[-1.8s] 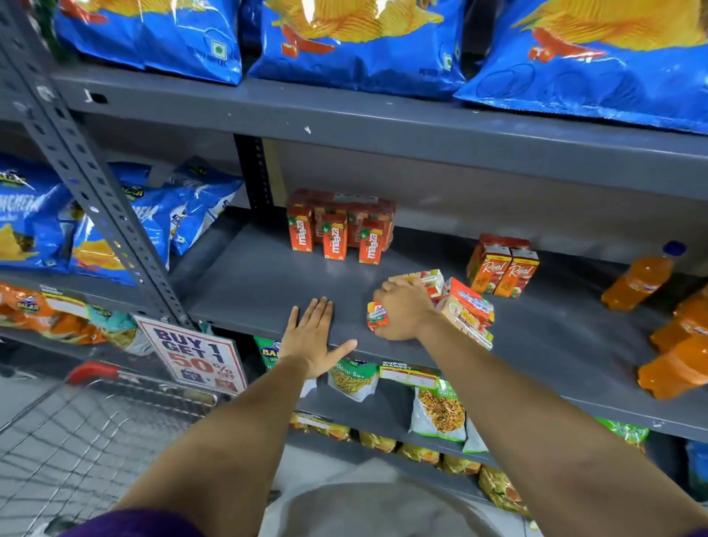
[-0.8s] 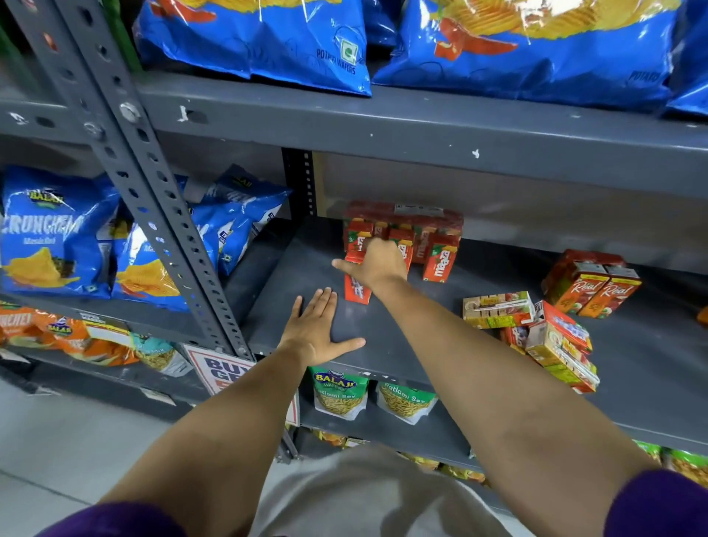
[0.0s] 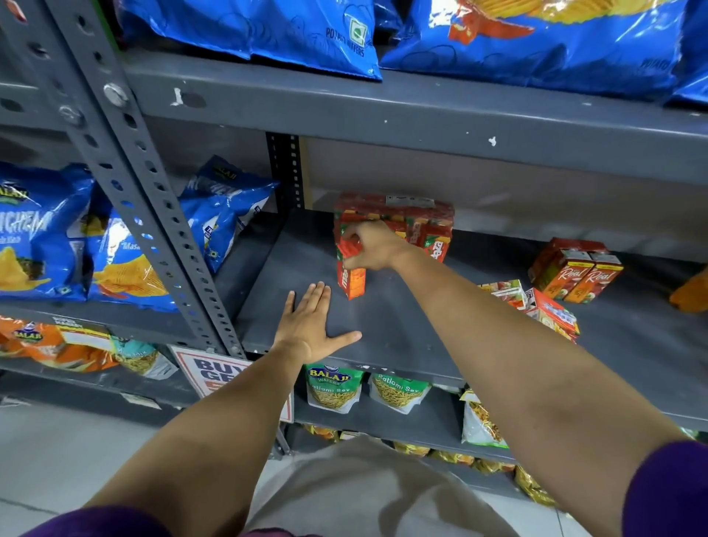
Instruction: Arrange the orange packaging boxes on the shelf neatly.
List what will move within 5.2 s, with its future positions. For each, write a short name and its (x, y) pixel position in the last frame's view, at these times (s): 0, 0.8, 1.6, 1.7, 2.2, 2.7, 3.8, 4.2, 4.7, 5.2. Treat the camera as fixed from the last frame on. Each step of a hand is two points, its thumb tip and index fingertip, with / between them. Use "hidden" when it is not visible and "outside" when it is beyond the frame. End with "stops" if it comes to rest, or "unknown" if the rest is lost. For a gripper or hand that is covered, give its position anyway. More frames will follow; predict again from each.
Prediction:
orange Maaza juice box: (553, 312) (553, 312) (550, 307) (554, 300) (527, 262) (408, 282) (396, 277) stops
left hand: (359, 331)/(325, 284) (417, 365)/(395, 316) (425, 369)/(408, 324) (425, 368)/(407, 323) (418, 357)/(402, 318) (402, 357)/(387, 315) (400, 357)/(388, 315) (400, 357)/(387, 315) (440, 363)/(425, 323) (459, 366)/(442, 326)
right hand: (346, 264)/(345, 239) (460, 277)/(448, 259) (563, 326)/(560, 298) (571, 314)/(567, 286) (533, 238)/(516, 227) (410, 274)/(402, 249) (394, 278)/(400, 249) (398, 275)/(403, 249) (487, 293)/(504, 302) (492, 337)/(529, 329)

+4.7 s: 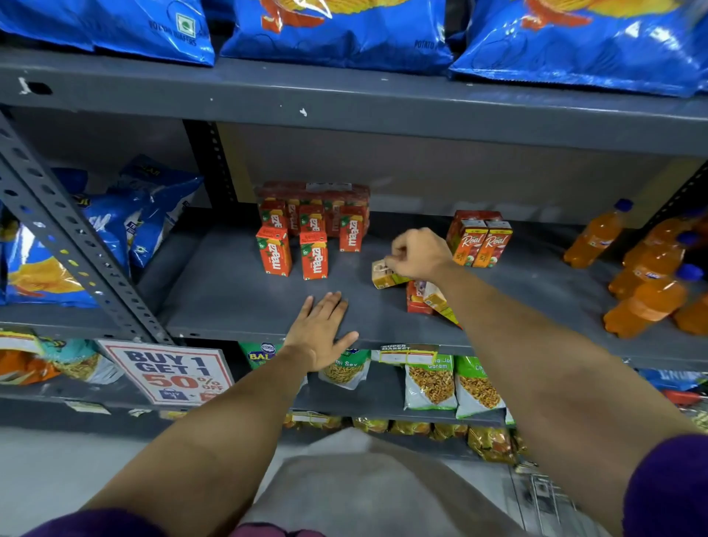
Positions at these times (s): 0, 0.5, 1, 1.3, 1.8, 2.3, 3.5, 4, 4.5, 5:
orange Maaza juice box: (417, 298) (417, 298) (436, 276) (441, 277) (443, 247) (349, 249) stops
yellow-orange Real juice box: (388, 273) (388, 273) (388, 273) (388, 273) (388, 273) (388, 273) (388, 273) (388, 273) (388, 273) (433, 297)
left hand: (354, 329)/(344, 295) (372, 330)/(360, 297) (371, 329)/(360, 297) (372, 329)/(360, 297) (370, 329)/(360, 298) (330, 329)/(328, 299) (328, 326)/(326, 299) (328, 326)/(326, 299) (332, 326)/(327, 299) (382, 328)/(368, 301)
right hand: (390, 261)/(404, 267) (400, 301)/(434, 291) (418, 281)/(447, 280) (446, 289)/(452, 265) (456, 251)/(448, 231) (357, 242)/(345, 219) (349, 249)/(354, 228) (361, 247)/(348, 228) (351, 251)/(355, 228) (403, 294)/(395, 263)

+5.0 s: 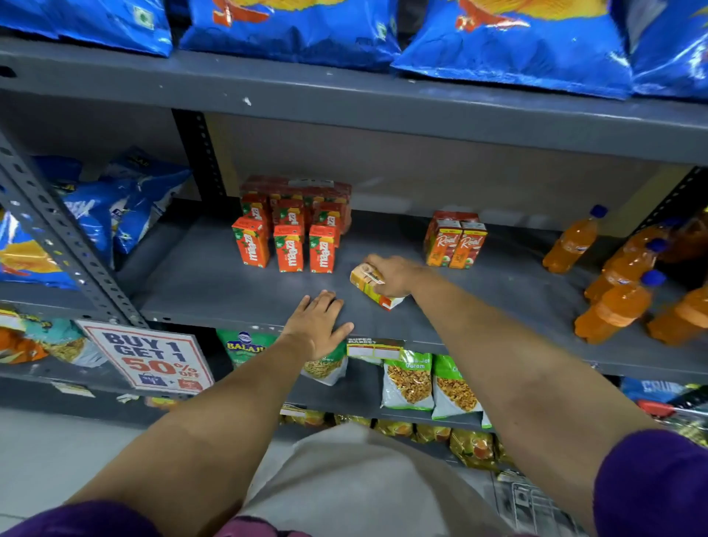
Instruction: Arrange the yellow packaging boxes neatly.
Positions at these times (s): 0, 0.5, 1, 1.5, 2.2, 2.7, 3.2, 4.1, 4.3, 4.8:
yellow-orange Real juice box: (375, 286) (395, 270) (475, 271) (486, 270) (507, 280) (520, 280) stops
yellow-orange Real juice box: (441, 314) (441, 314) (441, 314) (441, 314) (441, 314) (440, 310) (422, 285) (422, 272) stops
left hand: (350, 322)/(340, 297) (361, 325)/(346, 298) (409, 325)/(398, 294) (414, 323)/(403, 295) (413, 323)/(402, 296) (416, 323)/(402, 296) (412, 328)/(389, 295) stops
right hand: (374, 291)/(369, 260) (395, 271)/(387, 251) (456, 260)/(440, 245) (452, 264)/(460, 246) (451, 243)/(483, 262) (446, 328)/(466, 324) (439, 304)/(432, 275) (442, 266)/(419, 252) (436, 268)/(424, 247) (422, 265)/(435, 252)

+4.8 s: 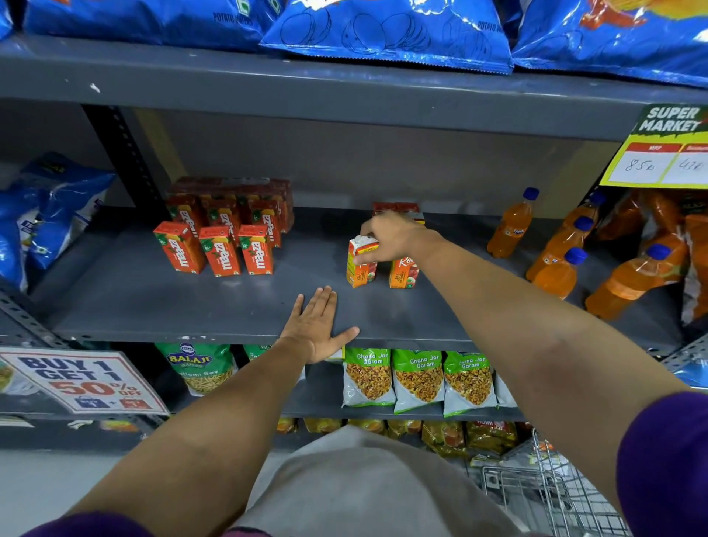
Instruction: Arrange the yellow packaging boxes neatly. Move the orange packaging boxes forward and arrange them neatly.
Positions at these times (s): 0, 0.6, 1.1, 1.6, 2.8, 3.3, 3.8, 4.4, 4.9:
yellow-orange Real juice box: (404, 271) (404, 271) (420, 259) (418, 258) (428, 306) (425, 308) (422, 307) stops
yellow-orange Real juice box: (362, 261) (365, 258) (364, 257) (380, 263) (385, 305) stops
left hand: (354, 328)/(332, 290) (356, 300)/(337, 276) (374, 276)/(356, 252) (388, 286)/(371, 267) (396, 334)/(384, 320) (397, 334)/(385, 317) (400, 332)/(381, 311) (330, 324)/(316, 298) (212, 312)/(198, 291)
right hand: (357, 258)/(372, 244) (368, 243)/(383, 238) (415, 275)/(413, 251) (407, 282)/(405, 266) (410, 331)/(414, 318) (411, 333)/(414, 320) (405, 339)/(408, 315) (422, 257)/(424, 261) (315, 257)/(325, 243)

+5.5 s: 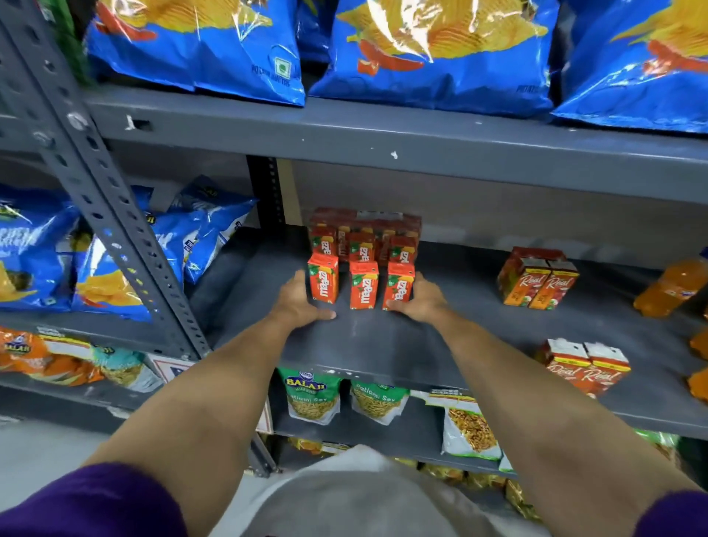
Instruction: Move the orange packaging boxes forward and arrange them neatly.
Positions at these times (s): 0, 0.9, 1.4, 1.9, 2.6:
orange Maaza juice box: (323, 278) (335, 303) (335, 316) (329, 328) (326, 333)
orange Maaza juice box: (364, 285) (365, 311) (365, 323) (361, 335) (359, 340)
orange Maaza juice box: (398, 286) (396, 313) (398, 326) (395, 337) (392, 343)
left hand: (338, 315)/(311, 279) (352, 328)/(339, 306) (353, 347)/(348, 323) (349, 360)/(347, 334) (347, 364)/(343, 337)
right hand: (385, 304)/(404, 280) (372, 339)/(377, 318) (370, 354)/(377, 330) (365, 364)/(375, 339) (360, 367)/(379, 346)

